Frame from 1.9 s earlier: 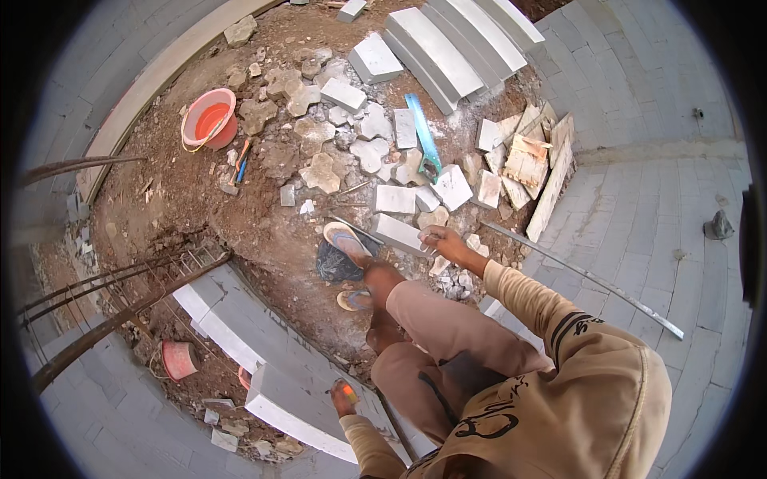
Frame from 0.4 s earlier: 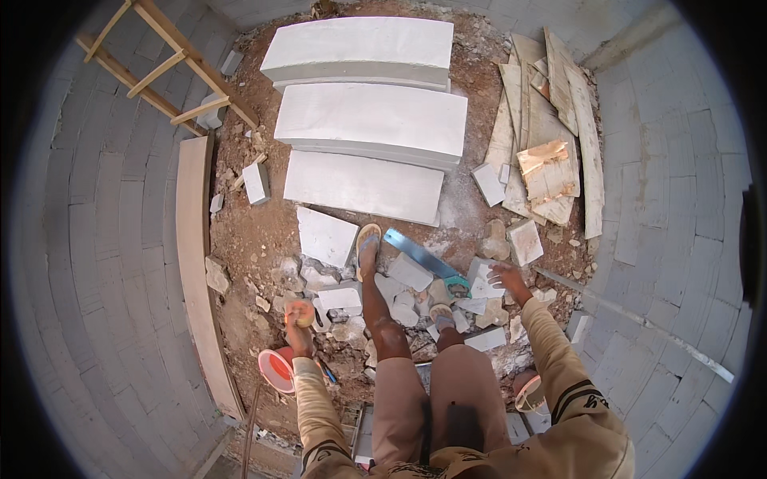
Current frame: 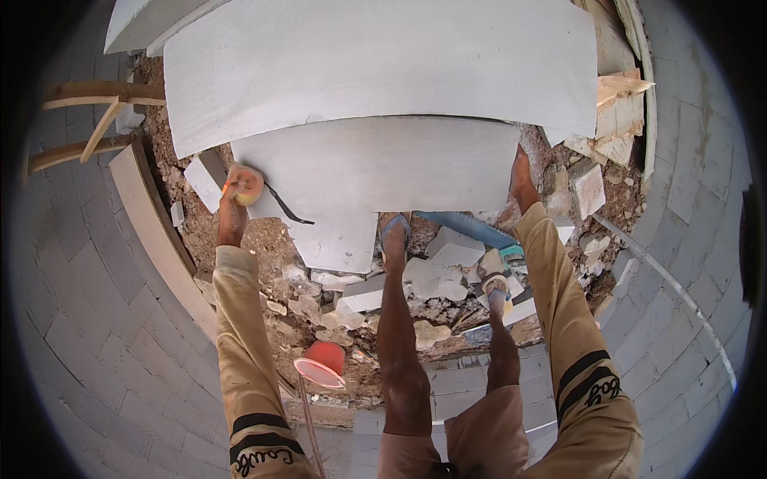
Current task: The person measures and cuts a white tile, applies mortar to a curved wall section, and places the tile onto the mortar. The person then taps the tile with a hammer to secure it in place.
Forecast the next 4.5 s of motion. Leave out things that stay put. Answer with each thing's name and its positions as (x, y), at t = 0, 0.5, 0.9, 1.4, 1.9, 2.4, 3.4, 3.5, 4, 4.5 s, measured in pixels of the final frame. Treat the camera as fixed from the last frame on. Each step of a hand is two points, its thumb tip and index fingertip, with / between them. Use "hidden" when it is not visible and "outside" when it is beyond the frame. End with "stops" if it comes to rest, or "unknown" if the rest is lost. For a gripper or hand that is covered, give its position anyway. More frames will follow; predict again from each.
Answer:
orange tape measure: (244, 184) (234, 295) (134, 187) (112, 226) hidden hidden (165, 62) (164, 62) (302, 476) (78, 207)
rectangular white block: (376, 165) (394, 266) (359, 58) (353, 18) hidden hidden hidden hidden hidden hidden
white block with a slanted broken end: hidden (381, 170) hidden hidden hidden (398, 214) (482, 67) (483, 69) (462, 60) (462, 60)
left hand: (235, 184)/(241, 172) (223, 298)/(228, 270) (113, 192)/(130, 163) (98, 220)/(119, 186) (270, 172)/(275, 163) (271, 188)/(274, 177) (149, 40)/(177, 29) (149, 43)/(179, 29) outside/(287, 343) (104, 168)/(139, 132)
right hand: (512, 139)/(495, 136) (586, 239)/(567, 231) (646, 115)/(618, 103) (615, 141)/(598, 131) (517, 163)/(508, 163) (519, 174)/(511, 175) (675, 150)/(649, 150) (677, 146)/(652, 145) outside/(394, 338) unknown

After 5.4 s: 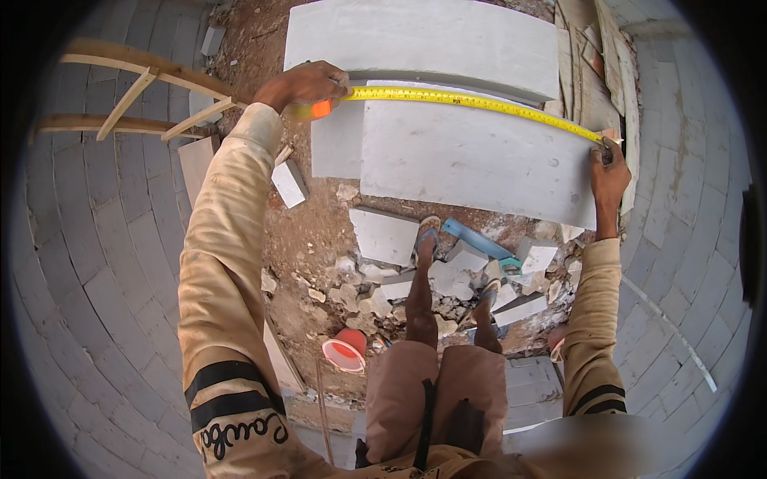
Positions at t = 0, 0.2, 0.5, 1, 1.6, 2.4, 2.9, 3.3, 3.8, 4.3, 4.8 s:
orange tape measure: (312, 107) (317, 106) (324, 102) (336, 88) (307, 96) (299, 152) (307, 177) (309, 193) (306, 333) (337, 284) (411, 261)
left hand: (349, 94)/(338, 97) (351, 90)/(345, 84) (357, 90)/(358, 86) (355, 87)/(362, 86) (353, 84)/(352, 86) (344, 138)/(341, 139) (347, 163)/(344, 156) (345, 176)/(345, 174) (335, 351)/(347, 319) (364, 297)/(358, 260) (438, 273)/(434, 257)
right hand: (599, 147)/(606, 139) (602, 147)/(607, 141) (604, 147)/(608, 140) (605, 141)/(609, 140) (600, 142)/(602, 136) (591, 184)/(592, 179) (587, 210)/(589, 205) (583, 221)/(585, 217) (526, 294)/(527, 290) (473, 337)/(477, 328) (471, 335)/(467, 335)

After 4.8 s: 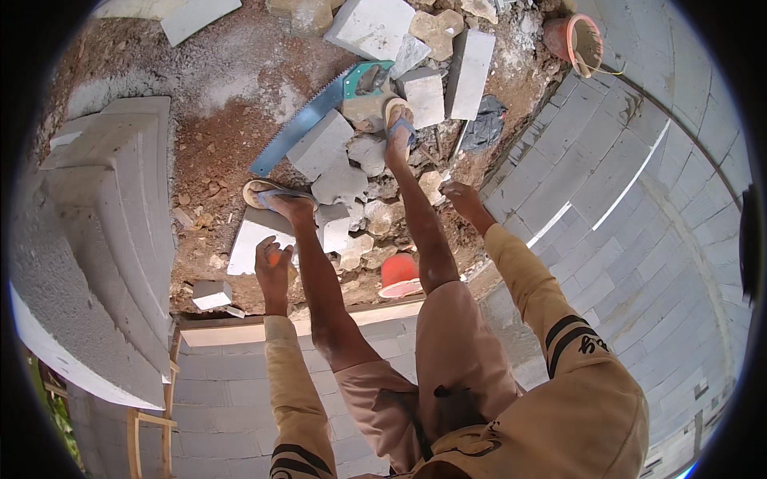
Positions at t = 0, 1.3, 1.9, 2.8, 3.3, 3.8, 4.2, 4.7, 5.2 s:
orange tape measure: (277, 257) (430, 104) stops
hand saw with a green handle: (318, 110) (318, 112) (326, 138) hidden hidden hidden hidden hidden hidden
left hand: (292, 247)/(275, 238) (170, 419)/(174, 416) (140, 397)/(143, 383) (81, 347)/(76, 367) unknown
right hand: (442, 192)/(441, 189) (370, 94)/(369, 74) (397, 131)/(393, 110) (542, 441)/(661, 379) outside/(478, 417) outside outside outside outside

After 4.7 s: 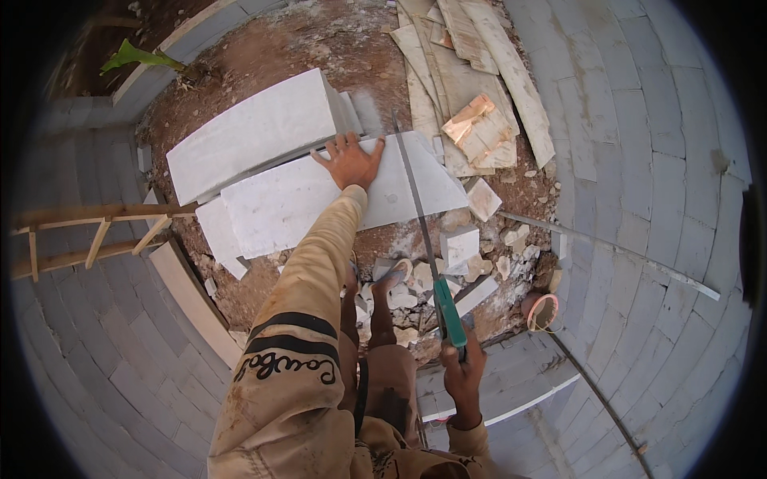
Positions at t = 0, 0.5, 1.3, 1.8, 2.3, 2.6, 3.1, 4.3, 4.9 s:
hand saw with a green handle: (428, 245) (423, 244) (426, 251) (410, 198) (431, 217) (399, 140) (401, 147) (424, 222) (431, 255)
left hand: (381, 140)/(351, 137) (386, 142)/(353, 138) (383, 140)/(352, 139) (374, 143)/(351, 140) (376, 148)/(356, 149) stops
right hand: (446, 345)/(454, 322) (435, 345)/(447, 324) (445, 354)/(450, 328) (430, 270)/(431, 249) (490, 318)/(475, 294) (429, 207)/(430, 198) (433, 214)/(428, 214) (461, 305)/(452, 297) (470, 351)/(460, 336)

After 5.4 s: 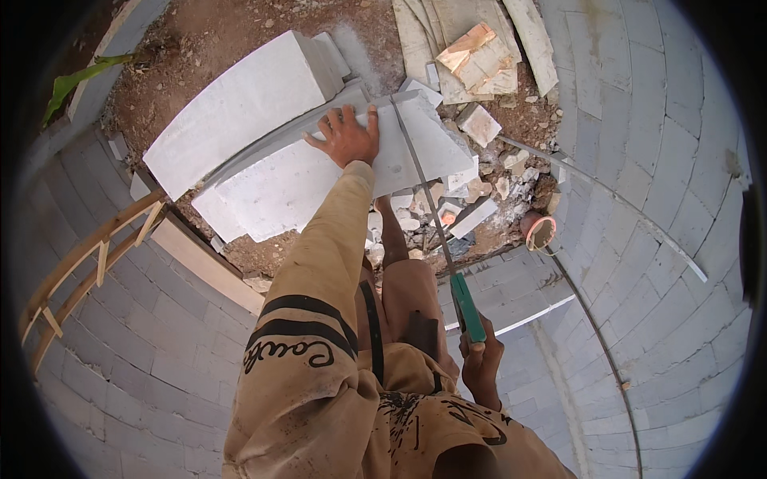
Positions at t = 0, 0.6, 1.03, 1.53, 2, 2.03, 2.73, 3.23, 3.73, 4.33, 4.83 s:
hand saw with a green handle: (440, 234) (401, 135) (413, 156) (405, 134) (409, 146) (404, 132) (433, 219) (437, 222) (436, 220) (424, 173) (419, 146)
right hand: (476, 322)/(466, 291) (453, 280)/(448, 264) (446, 234)/(442, 219) (438, 220)/(438, 207) (443, 229)/(439, 215) (433, 206)/(431, 197) (453, 305)/(453, 282) (453, 316)/(458, 284) (449, 314)/(458, 280) (439, 239)/(440, 220) (443, 208)/(440, 193)

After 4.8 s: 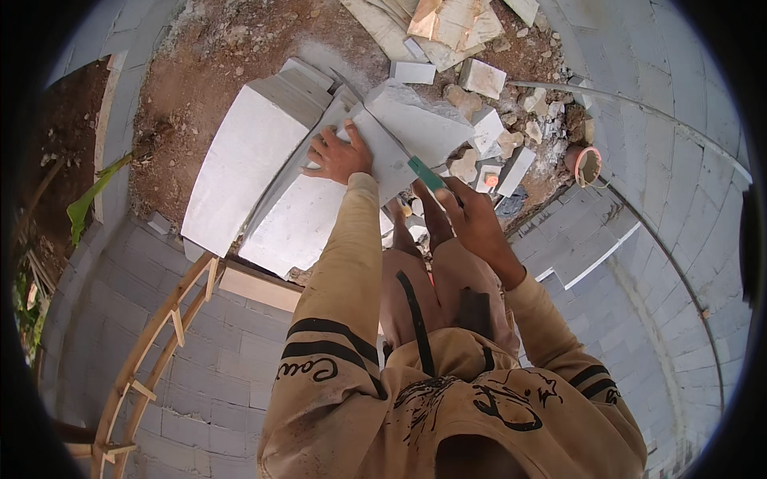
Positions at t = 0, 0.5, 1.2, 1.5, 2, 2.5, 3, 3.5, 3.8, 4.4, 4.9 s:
hand saw with a green handle: (398, 145) (389, 134) (451, 211) (396, 142) (396, 144) (411, 154) (459, 216) (456, 219) (424, 172) (470, 231) (475, 242)
right hand: (441, 199)/(440, 180) (436, 193)/(437, 182) (504, 287)/(494, 265) (449, 207)/(447, 196) (448, 204)/(446, 195) (459, 201)/(453, 193) (519, 306)/(515, 278) (516, 306)/(507, 277) (472, 229)/(472, 222) (520, 316)/(514, 292) (515, 313)/(510, 286)

